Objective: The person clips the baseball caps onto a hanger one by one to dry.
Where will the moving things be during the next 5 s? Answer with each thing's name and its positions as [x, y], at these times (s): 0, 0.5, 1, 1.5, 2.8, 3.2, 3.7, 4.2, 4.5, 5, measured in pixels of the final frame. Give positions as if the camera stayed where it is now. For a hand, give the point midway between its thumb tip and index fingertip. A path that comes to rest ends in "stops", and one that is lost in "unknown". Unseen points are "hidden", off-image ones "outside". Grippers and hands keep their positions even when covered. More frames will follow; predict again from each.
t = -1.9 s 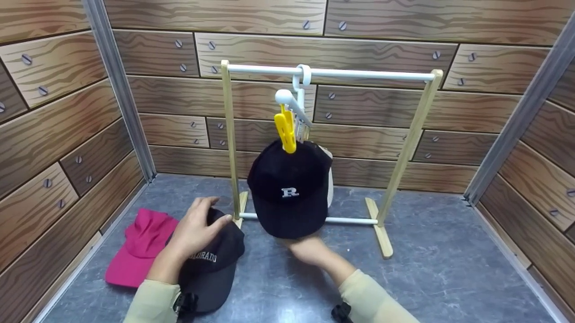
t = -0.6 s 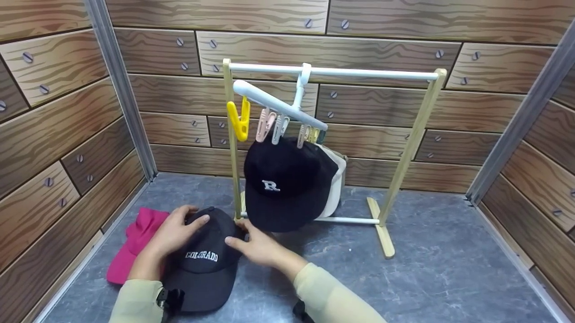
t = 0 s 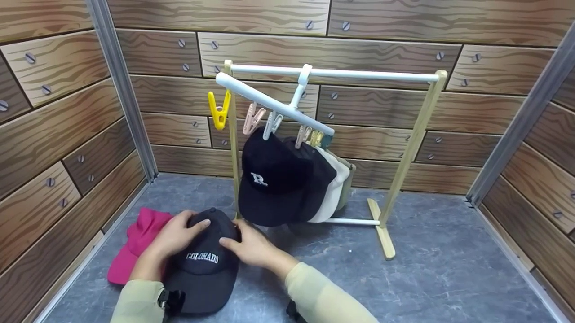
dark gray COLORADO baseball cap: [204, 262] [207, 266] [219, 268] [232, 271] [263, 275] [268, 275] [273, 274] [278, 273] [281, 273] [289, 272]
left hand: [216, 221] [219, 224] [227, 227] [239, 230] [264, 236] [270, 236] [274, 231] [276, 226] [278, 228] [284, 228]
right hand: [236, 232] [236, 232] [246, 231] [256, 228] [282, 234] [288, 235] [293, 232] [296, 229] [299, 228] [306, 228]

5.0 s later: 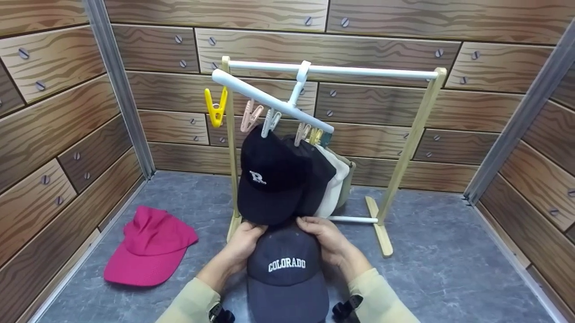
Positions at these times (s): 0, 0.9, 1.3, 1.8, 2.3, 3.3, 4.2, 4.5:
dark gray COLORADO baseball cap: [287, 270] [311, 266] [318, 264] [325, 265] [330, 265] [341, 263] [354, 265] [360, 267]
left hand: [281, 226] [301, 217] [307, 218] [312, 222] [318, 221] [325, 218] [339, 220] [348, 222]
right hand: [304, 226] [325, 219] [331, 217] [336, 219] [342, 218] [356, 217] [371, 218] [377, 220]

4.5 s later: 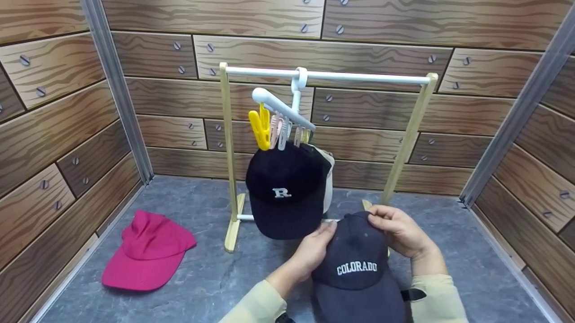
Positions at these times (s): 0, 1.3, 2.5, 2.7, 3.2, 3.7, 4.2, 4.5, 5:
dark gray COLORADO baseball cap: [357, 269] [349, 267] [319, 250] [315, 243] [300, 229] [289, 217] [279, 211] [276, 208] [271, 209]
left hand: [344, 225] [338, 225] [316, 203] [312, 195] [299, 181] [286, 171] [277, 165] [272, 164] [267, 166]
right hand: [373, 223] [367, 219] [345, 201] [341, 193] [328, 179] [314, 169] [304, 162] [297, 158] [281, 146]

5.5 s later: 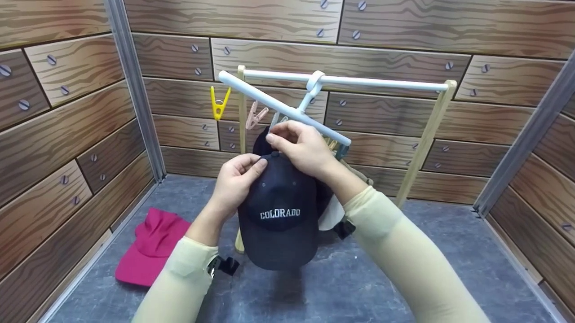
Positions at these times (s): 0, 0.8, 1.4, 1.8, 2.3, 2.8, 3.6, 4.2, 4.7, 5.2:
dark gray COLORADO baseball cap: [279, 212] [277, 214] [276, 215] [275, 215] [276, 217] [280, 220] [287, 222] [298, 218] [308, 214] [310, 212]
white hanger with colored clips: [293, 114] [293, 114] [294, 112] [295, 113] [297, 115] [302, 115] [319, 112] [325, 114] stops
left hand: [278, 169] [276, 171] [275, 172] [274, 173] [276, 175] [280, 177] [287, 178] [300, 173] [312, 170] [315, 167]
right hand: [278, 140] [260, 128] [259, 126] [263, 126] [271, 131] [287, 135] [319, 133] [328, 135] stops

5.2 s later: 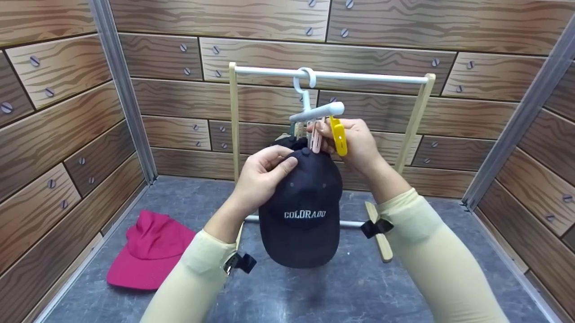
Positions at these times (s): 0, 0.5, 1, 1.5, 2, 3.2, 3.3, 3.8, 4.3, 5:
dark gray COLORADO baseball cap: [302, 209] [304, 207] [307, 205] [308, 204] [310, 205] [327, 196] [327, 196] [330, 195] [325, 197] [316, 196]
white hanger with colored clips: [314, 114] [314, 114] [314, 114] [315, 115] [316, 115] [324, 117] [325, 117] [325, 118] [323, 120] [320, 120]
left hand: [306, 165] [308, 162] [310, 159] [311, 158] [314, 161] [316, 170] [316, 172] [312, 178] [306, 182] [290, 188]
right hand: [322, 134] [323, 134] [324, 134] [324, 135] [325, 137] [344, 139] [346, 142] [348, 139] [349, 147] [360, 168]

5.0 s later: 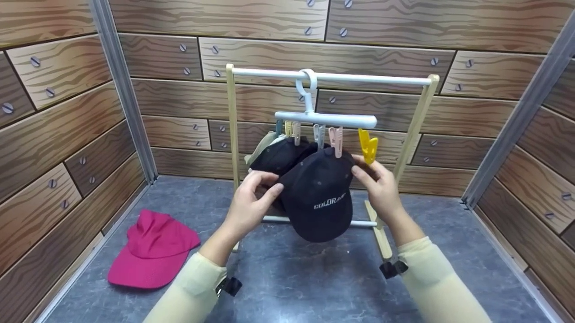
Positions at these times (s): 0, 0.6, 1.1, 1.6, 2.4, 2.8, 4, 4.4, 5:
left hand: [290, 187] [278, 202] [270, 214] [266, 220] [249, 217] [243, 215] [209, 212] [199, 214] [184, 217]
right hand: [359, 167] [365, 190] [358, 214] [347, 234] [319, 249] [302, 249] [248, 241] [234, 244] [216, 247]

